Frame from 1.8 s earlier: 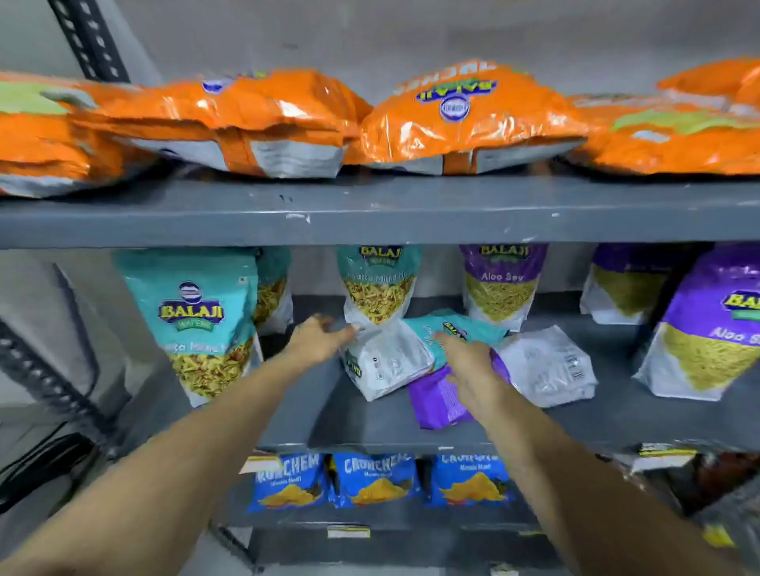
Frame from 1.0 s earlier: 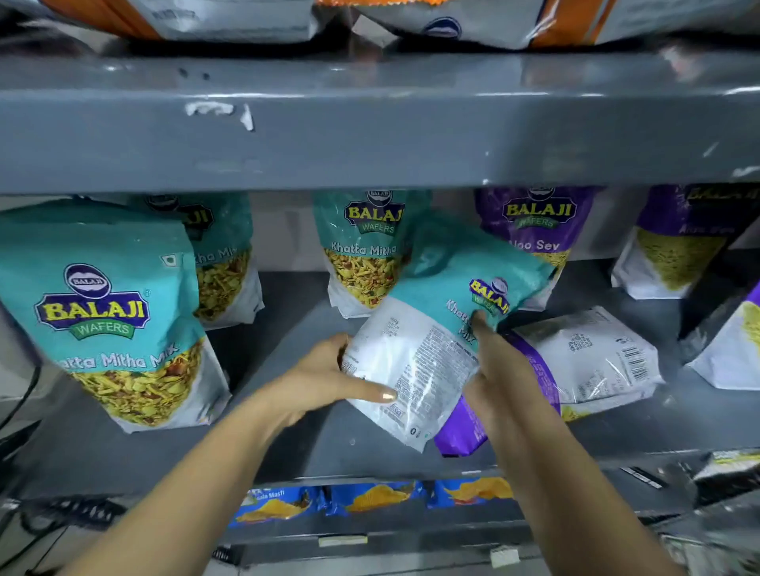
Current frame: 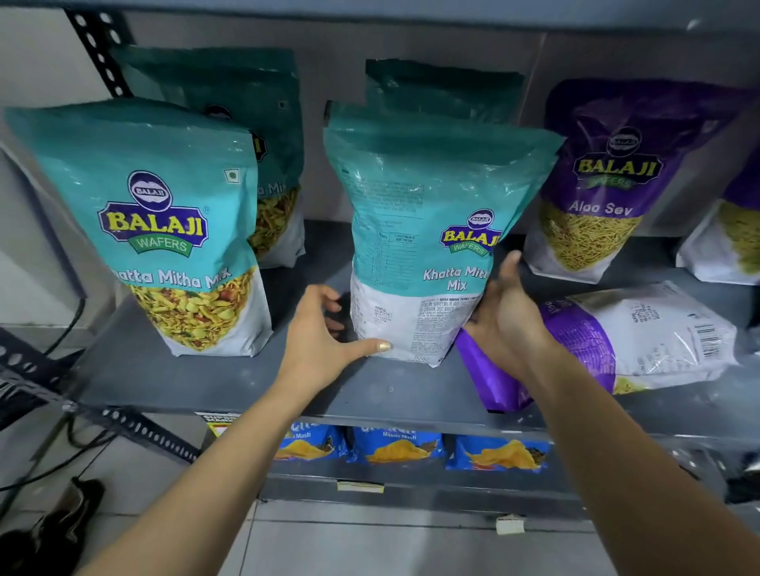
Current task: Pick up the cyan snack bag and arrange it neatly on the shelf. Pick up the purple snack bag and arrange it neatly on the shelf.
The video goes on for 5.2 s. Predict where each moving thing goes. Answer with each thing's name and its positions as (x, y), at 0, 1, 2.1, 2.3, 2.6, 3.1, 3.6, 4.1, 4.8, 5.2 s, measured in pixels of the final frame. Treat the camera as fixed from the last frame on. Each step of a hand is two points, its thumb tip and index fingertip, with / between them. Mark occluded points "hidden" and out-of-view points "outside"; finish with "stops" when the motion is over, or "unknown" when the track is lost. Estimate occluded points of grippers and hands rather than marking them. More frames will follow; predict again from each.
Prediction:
cyan Balaji snack bag: (430, 232) (422, 240) (443, 240) stops
purple Aloo Sev snack bag: (606, 344) (606, 344) (592, 349) (574, 347) (604, 350) (689, 242) (647, 248) (623, 269) (645, 250) (713, 227)
left hand: (389, 346)/(341, 303) (381, 358)/(388, 289) (599, 362)/(582, 416) (651, 386)/(657, 428) (671, 362)/(635, 374) (677, 324)/(641, 274) (588, 326)/(558, 309) (644, 408)/(590, 332) (579, 356)/(580, 322) (687, 218)/(665, 191)
right hand: (507, 249)/(454, 261) (426, 328)/(425, 275) (584, 307)/(603, 307) (599, 317)/(611, 319) (648, 342)/(625, 354) (750, 305)/(707, 277) (759, 284)/(641, 291) (646, 336)/(626, 301) (648, 349)/(635, 304) outside/(714, 221)

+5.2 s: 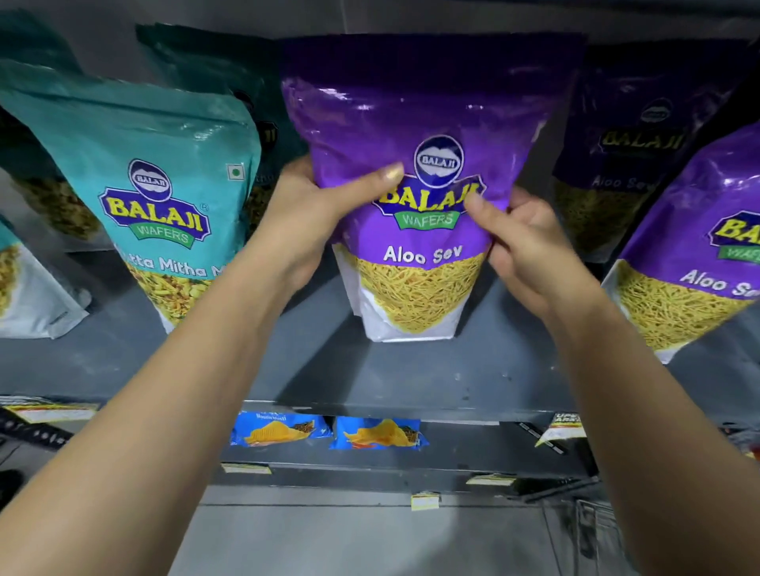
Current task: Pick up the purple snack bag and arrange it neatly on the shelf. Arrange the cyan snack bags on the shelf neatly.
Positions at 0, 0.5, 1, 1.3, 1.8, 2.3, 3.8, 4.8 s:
purple Aloo Sev snack bag: (422, 196) (425, 223) (428, 244) (435, 253) (438, 256) (429, 259) stops
cyan Balaji snack bag: (26, 283) (26, 283) (26, 283) (26, 283) (26, 283) (26, 283) outside outside
left hand: (398, 187)/(389, 160) (382, 174)/(364, 157) (410, 356)/(391, 305) (415, 368)/(390, 312) (412, 371)/(381, 304) (174, 320)/(129, 282) outside outside
right hand: (463, 211)/(450, 192) (484, 167)/(486, 147) (432, 373)/(433, 319) (433, 386)/(435, 325) (435, 390)/(459, 304) (205, 369)/(241, 329) outside/(69, 283) (131, 421)/(122, 429)

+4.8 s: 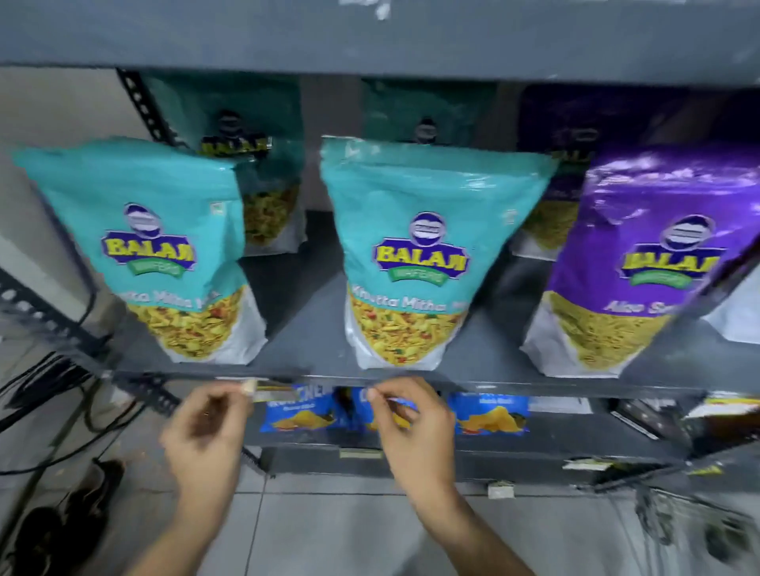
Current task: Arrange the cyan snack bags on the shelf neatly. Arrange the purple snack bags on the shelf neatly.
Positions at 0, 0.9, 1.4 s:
purple Aloo Sev snack bag: (739, 311) outside outside
left hand: (247, 391)/(247, 399) outside/(745, 309) outside
right hand: (374, 394)/(374, 399) outside outside

